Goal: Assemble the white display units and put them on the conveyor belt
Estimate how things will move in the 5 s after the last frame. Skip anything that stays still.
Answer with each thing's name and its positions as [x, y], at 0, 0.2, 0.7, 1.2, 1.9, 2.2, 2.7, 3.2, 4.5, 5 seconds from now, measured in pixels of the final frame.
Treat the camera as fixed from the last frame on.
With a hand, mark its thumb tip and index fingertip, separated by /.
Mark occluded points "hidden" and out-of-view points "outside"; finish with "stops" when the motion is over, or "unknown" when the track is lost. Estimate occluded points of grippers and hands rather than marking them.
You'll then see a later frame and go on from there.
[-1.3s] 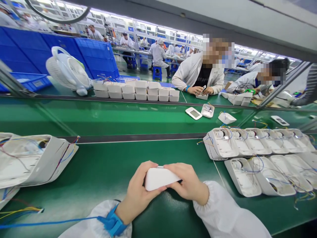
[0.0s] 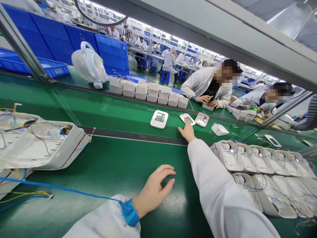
white display front panel with circuit board: [187, 119] [185, 119] [156, 141] [157, 160] [157, 162] [154, 162] [163, 172] [161, 171] [166, 178] [168, 183]
white back housing with wires: [202, 119] [202, 119] [202, 119] [191, 117] [185, 121] [185, 152] [183, 202] stops
left hand: [172, 179]/[176, 176] [170, 176]/[175, 173] [151, 153]/[152, 146] [151, 155]/[163, 152] [159, 161]/[161, 153] [155, 162]/[156, 150] [162, 175]/[166, 161] [160, 172]/[165, 161] [164, 184]/[169, 170] [168, 191]/[169, 178]
right hand: [179, 127]/[183, 120] [184, 123]/[187, 121] [169, 140]/[164, 145] [189, 127]/[190, 123] [184, 130]/[185, 129] [181, 167]/[181, 170] [199, 183]/[194, 183] [188, 162]/[189, 164] [180, 175]/[177, 175] [177, 179]/[177, 184]

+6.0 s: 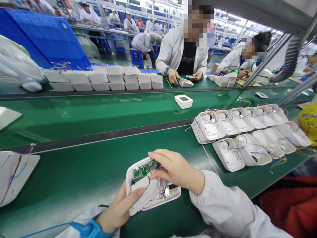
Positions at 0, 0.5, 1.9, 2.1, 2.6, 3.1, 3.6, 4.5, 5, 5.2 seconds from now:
white display front panel with circuit board: [143, 183] [142, 184] [144, 177] [152, 168] [141, 176] [134, 177] [135, 174] [144, 176] [147, 176] [145, 179]
left hand: [142, 184]/[145, 170] [143, 183]/[144, 166] [110, 176]/[134, 162] [142, 193]/[143, 156] [145, 203]/[145, 161] [137, 208]/[144, 163] [136, 203]/[145, 163] [146, 203]/[149, 161] [149, 204]/[151, 161] [153, 195]/[148, 161]
right hand: [149, 181]/[147, 155] [148, 179]/[148, 156] [149, 176]/[153, 168] [148, 183]/[149, 188] [157, 173]/[161, 175] [151, 173]/[156, 173] [151, 173]/[151, 174] [150, 191]/[154, 184] [157, 187]/[154, 194] [156, 179]/[157, 180]

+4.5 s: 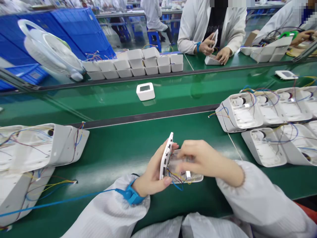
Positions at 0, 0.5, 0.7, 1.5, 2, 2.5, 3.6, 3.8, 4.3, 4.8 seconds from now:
white display front panel with circuit board: [166, 156] [174, 155] [182, 157] [203, 167] [207, 171] [199, 165] [195, 162] [189, 157] [174, 145] [176, 146]
white back housing with wires: [185, 169] [185, 169] [185, 169] [192, 170] [192, 174] [180, 153] [179, 150] [176, 147] [169, 142] [177, 154]
left hand: [170, 180]/[171, 143] [172, 181]/[172, 143] [175, 174]/[170, 143] [178, 176]/[187, 152] [183, 173]/[184, 149] [168, 154]/[169, 147] [165, 153]/[166, 148] [163, 152]/[164, 147] [152, 143]/[156, 138] [169, 159]/[161, 140]
right hand: [173, 170]/[175, 164] [179, 167]/[176, 173] [177, 161]/[178, 161] [187, 143]/[182, 142] [175, 141]/[175, 133] [173, 148]/[174, 138] [173, 146]/[176, 131] [171, 148]/[178, 142] [177, 150]/[176, 128] [174, 163]/[172, 140]

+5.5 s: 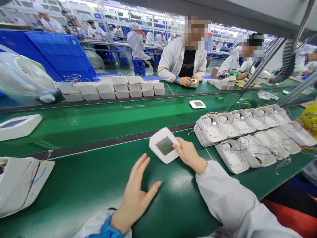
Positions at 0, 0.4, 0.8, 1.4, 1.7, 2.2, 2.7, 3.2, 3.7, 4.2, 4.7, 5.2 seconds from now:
white display front panel with circuit board: [164, 145] [152, 122] [121, 117] stops
white back housing with wires: [163, 148] [152, 127] [121, 122] stops
white display front panel with circuit board: [198, 104] [198, 104] [198, 104] [155, 109] [122, 169] [141, 175] [143, 171] [126, 179] [138, 180] [138, 182] [142, 183] [141, 185]
white back housing with wires: [232, 157] [232, 157] [232, 157] [232, 157] [232, 157] [232, 157] [227, 155] [167, 191] stops
left hand: [157, 180]/[148, 159] [162, 185]/[166, 170] [163, 187]/[169, 176] [156, 177]/[160, 168] [121, 159]/[145, 150] [139, 166]/[152, 162] [143, 167]/[154, 156] [138, 174]/[155, 160] [147, 186]/[155, 163] [147, 186]/[155, 165] [150, 187]/[157, 170] [151, 188]/[158, 175]
right hand: [173, 145]/[171, 141] [166, 129]/[163, 129] [159, 125]/[160, 123] [175, 111]/[174, 106] [155, 144]/[151, 141] [160, 169]/[152, 165] [215, 167]/[217, 163] [182, 201]/[179, 196] [157, 171]/[158, 175] [161, 168]/[163, 172] [157, 172]/[162, 177] [157, 172]/[161, 164]

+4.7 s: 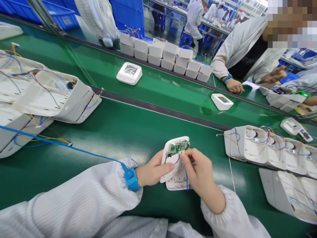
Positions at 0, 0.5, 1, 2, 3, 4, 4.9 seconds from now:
white display front panel with circuit board: [174, 158] [175, 159] [174, 163] [184, 153] [172, 155] [174, 152] [182, 157]
left hand: [176, 165]/[183, 153] [176, 166]/[182, 157] [171, 165]/[176, 155] [178, 166]/[181, 135] [167, 171]/[174, 146] [173, 175]/[179, 147] [179, 172]/[184, 145]
right hand: [183, 154]/[183, 161] [183, 154]/[189, 150] [181, 157]/[185, 142] [184, 159]/[181, 154] [176, 155]/[180, 154] [178, 156]/[177, 157] [178, 155]/[180, 158]

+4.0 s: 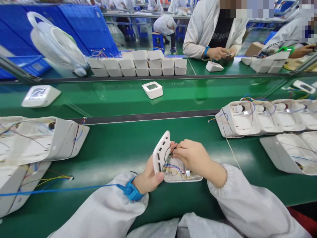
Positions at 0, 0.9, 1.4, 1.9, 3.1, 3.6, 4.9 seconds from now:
white display front panel with circuit board: [162, 153] [168, 156] [166, 154] [168, 155] [183, 167] [184, 165] [178, 165]
white back housing with wires: [182, 169] [182, 169] [182, 169] [182, 169] [187, 175] [187, 173] [176, 155]
left hand: [165, 175]/[170, 146] [172, 170]/[172, 143] [168, 167]/[169, 143] [170, 170]/[171, 142] [179, 183]/[190, 154] [182, 186]/[185, 150] [173, 163]/[176, 151]
right hand: [174, 155]/[174, 155] [173, 154]/[176, 156] [178, 151]/[178, 148] [179, 181]/[182, 173] [186, 156]/[182, 159] [176, 145]/[174, 141] [178, 154]/[180, 144]

